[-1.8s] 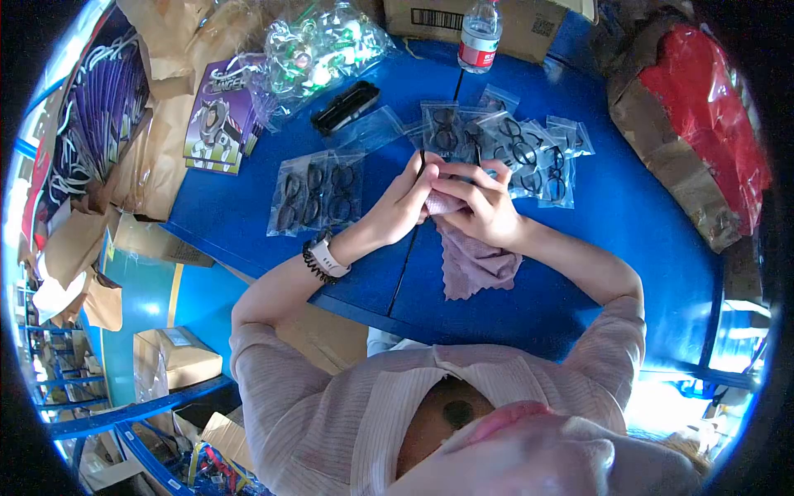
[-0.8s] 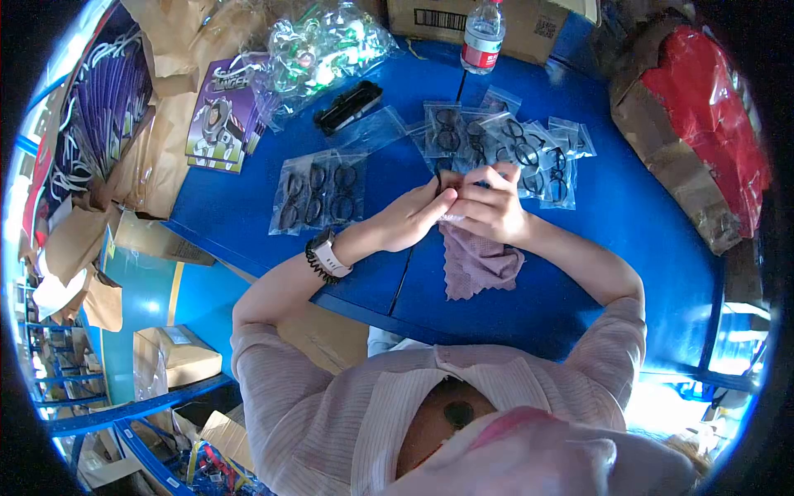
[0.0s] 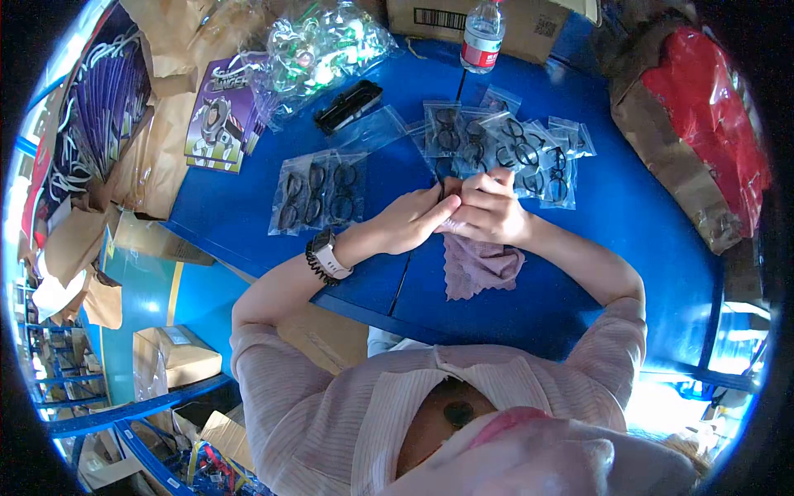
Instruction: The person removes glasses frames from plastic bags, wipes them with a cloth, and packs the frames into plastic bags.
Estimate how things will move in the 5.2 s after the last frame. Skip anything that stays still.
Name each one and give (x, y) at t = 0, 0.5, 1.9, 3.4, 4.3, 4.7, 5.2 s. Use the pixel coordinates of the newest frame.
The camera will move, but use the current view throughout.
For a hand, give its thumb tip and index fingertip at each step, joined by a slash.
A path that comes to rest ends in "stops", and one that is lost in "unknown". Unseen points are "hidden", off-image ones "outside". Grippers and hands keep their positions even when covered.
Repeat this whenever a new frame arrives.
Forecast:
black glasses frames: (464, 188) (459, 187) (444, 175) (445, 174) (450, 174) (452, 167) (462, 164)
left hand: (452, 199)/(452, 203) (448, 193)/(450, 206) (417, 164)/(430, 167) (432, 175)/(445, 158) (400, 149)/(393, 116) (386, 150)/(373, 116) (387, 146)/(382, 107)
right hand: (449, 217)/(445, 210) (442, 215)/(439, 209) (459, 203)/(457, 191) (458, 191)/(443, 181) (455, 182)/(451, 148) (460, 173)/(456, 141) (470, 168)/(467, 139)

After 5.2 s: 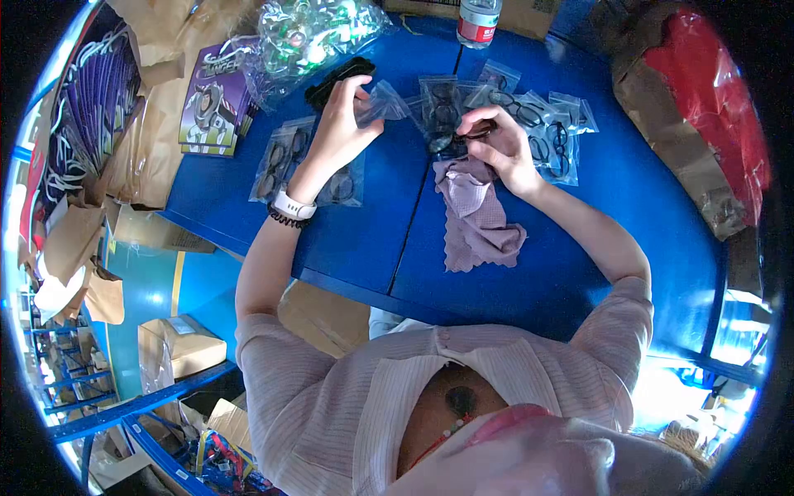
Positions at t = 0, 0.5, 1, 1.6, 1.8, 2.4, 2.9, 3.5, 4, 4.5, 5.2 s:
black glasses frames: (459, 138) (463, 135) (456, 129) (457, 134) (459, 159) (463, 186) (463, 168) (448, 150) (436, 156) (427, 159) (421, 161)
clear zip bag: (378, 105) (394, 123) (397, 135) (399, 137) (399, 138) (402, 143) (409, 153) (420, 159) (425, 155) stops
left hand: (382, 121)/(375, 82) (409, 150)/(406, 101) (419, 172)/(417, 122) (413, 170)/(419, 120) (411, 179)/(420, 120) (422, 179)/(427, 128) (427, 182)/(435, 136) (441, 185)/(447, 135) (449, 186)/(449, 130) (452, 189)/(449, 127) (450, 168)/(448, 125)
right hand: (467, 141)/(464, 112) (475, 142)/(470, 102) (465, 141)/(471, 97) (464, 147)/(459, 117) (463, 148)/(456, 128) (455, 177)/(445, 160) (456, 158)/(453, 148) (460, 151)/(463, 123) (462, 159)/(473, 134) (458, 171)/(463, 150) (455, 162)/(450, 143)

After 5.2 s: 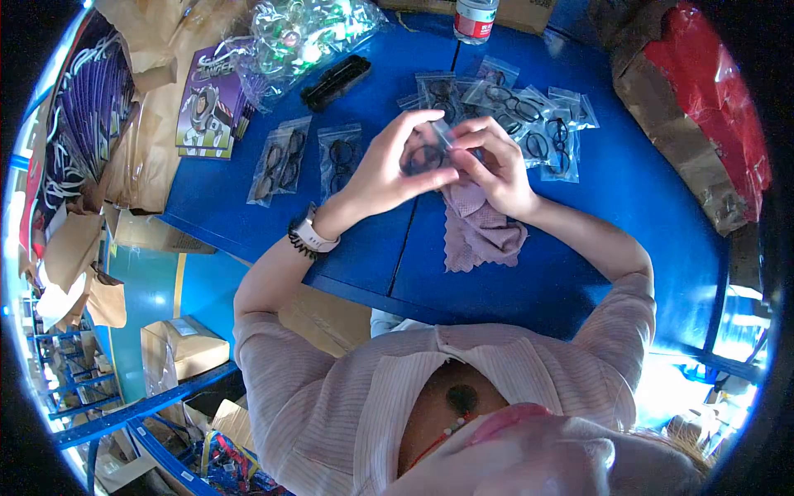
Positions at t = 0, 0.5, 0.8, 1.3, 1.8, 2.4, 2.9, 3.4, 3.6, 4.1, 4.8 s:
black glasses frames: (419, 161) (438, 202) (437, 197) (440, 200) (446, 212) (437, 197) (441, 204) (443, 201) (441, 204) (444, 191) (455, 141)
clear zip bag: (423, 154) (433, 194) (434, 190) (438, 191) (442, 207) (434, 188) (437, 196) (441, 194) (439, 195) (443, 179) (455, 139)
left hand: (449, 168)/(446, 124) (435, 156)/(435, 157) (429, 151)/(427, 155) (426, 155)/(424, 157) (436, 169)/(433, 172) (428, 154)/(423, 156) (435, 162)/(428, 167) (427, 161)/(420, 164) (425, 163)/(416, 166) (394, 139)/(378, 144) (348, 140)/(344, 136)
right hand: (454, 162)/(448, 142) (456, 157)/(452, 123) (458, 155)/(454, 124) (457, 154)/(459, 115) (449, 169)/(448, 125) (457, 156)/(465, 109) (458, 158)/(463, 111) (460, 157)/(457, 123) (460, 156)/(458, 125) (469, 154)/(465, 125) (468, 151)/(459, 131)

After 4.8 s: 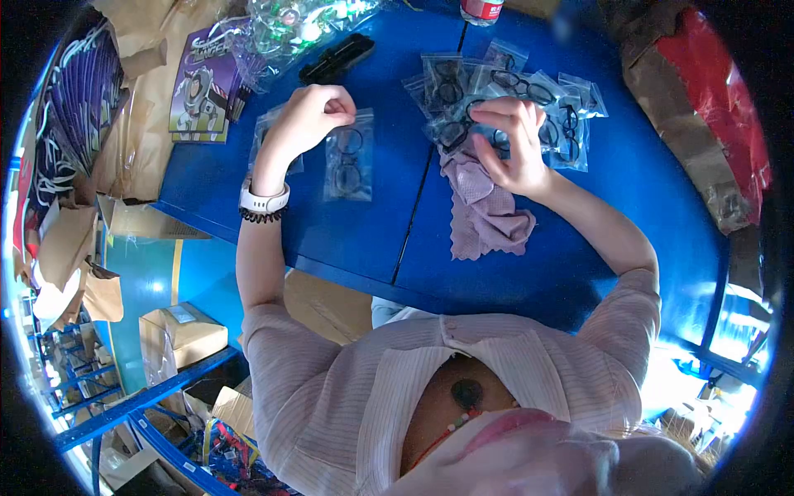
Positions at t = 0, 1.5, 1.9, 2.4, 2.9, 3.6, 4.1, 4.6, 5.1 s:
black glasses frames: (349, 159) (449, 184) (434, 187) (423, 189) (428, 186) (439, 208) (451, 148) (443, 133) (451, 144)
clear zip bag: (349, 155) (450, 175) (437, 179) (429, 183) (434, 182) (445, 203) (456, 140) (453, 130) (458, 141)
left hand: (349, 121)/(346, 117) (429, 141)/(431, 120) (437, 139)/(440, 122) (439, 156)/(456, 150) (448, 151)/(451, 147) (460, 168)/(459, 162) (463, 161)/(461, 130) (432, 149)/(437, 108) (429, 157)/(442, 117)
right hand: (478, 135)/(470, 114) (465, 134)/(458, 103) (464, 153)/(451, 133) (465, 157)/(453, 132) (461, 153)/(449, 136) (476, 163)/(459, 137) (489, 135)/(479, 136) (485, 128)/(477, 122) (473, 138)/(467, 132)

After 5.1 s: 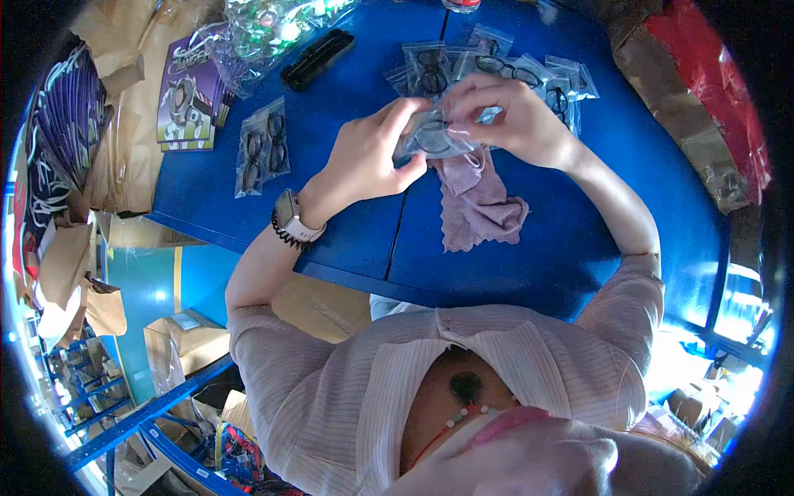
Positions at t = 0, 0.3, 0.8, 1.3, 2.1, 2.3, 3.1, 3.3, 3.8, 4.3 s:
black glasses frames: (434, 135) (434, 120) (433, 90) (436, 105) (413, 120) (413, 123) (423, 152) stops
clear zip bag: (437, 131) (436, 119) (419, 91) (353, 109) stops
left hand: (414, 149)/(425, 108) (403, 131)/(408, 95) (369, 98)/(372, 90) (340, 72)/(329, 47) (405, 105)/(422, 112) (407, 112)/(418, 113) (424, 139)/(443, 136) (418, 138)/(438, 140) (421, 132)/(443, 143) (422, 132)/(444, 142)
right hand: (458, 127)/(451, 122) (466, 111)/(461, 106) (479, 85)/(474, 79) (483, 85)/(473, 72) (479, 155)/(462, 135) (466, 158)/(457, 148) (453, 140)/(447, 137) (453, 129)/(445, 123) (448, 137)/(439, 126) (447, 144)/(437, 133)

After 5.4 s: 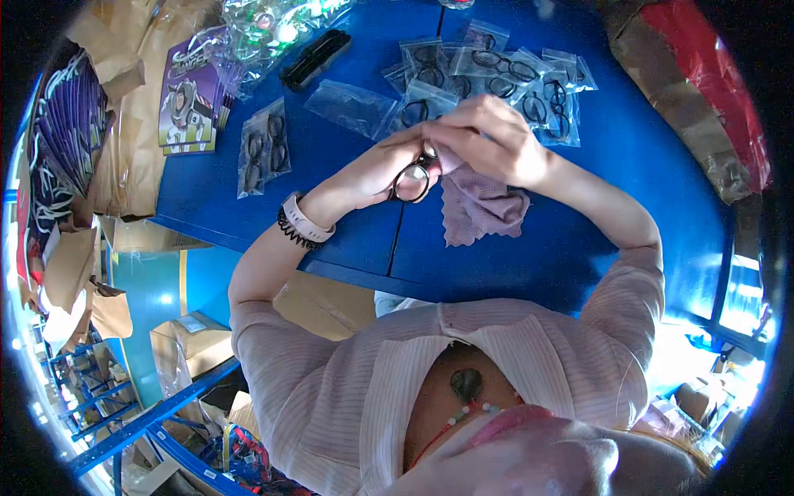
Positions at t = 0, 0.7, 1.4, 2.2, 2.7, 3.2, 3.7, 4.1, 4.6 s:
black glasses frames: (419, 165) (416, 141) (410, 137) (415, 146) (425, 133) (441, 125) (429, 137) (444, 134) (440, 125)
lilac cleaning cloth: (478, 201) (476, 217) (478, 208) (476, 199) (478, 199) (478, 197) (479, 191) stops
left hand: (422, 137)/(446, 143) (417, 122)/(439, 125) (415, 123)/(433, 121) (409, 119)/(408, 113) (428, 137)/(427, 120) (444, 150)/(447, 129) (434, 167)/(439, 123) (434, 183)/(437, 154) (433, 169)/(441, 137)
right hand: (445, 149)/(432, 133) (430, 194)/(413, 184) (433, 168)/(416, 155) (433, 132)/(428, 105) (432, 133)/(432, 86) (447, 126)/(426, 87) (445, 118)/(434, 89) (447, 106)/(436, 85) (446, 103)/(437, 87)

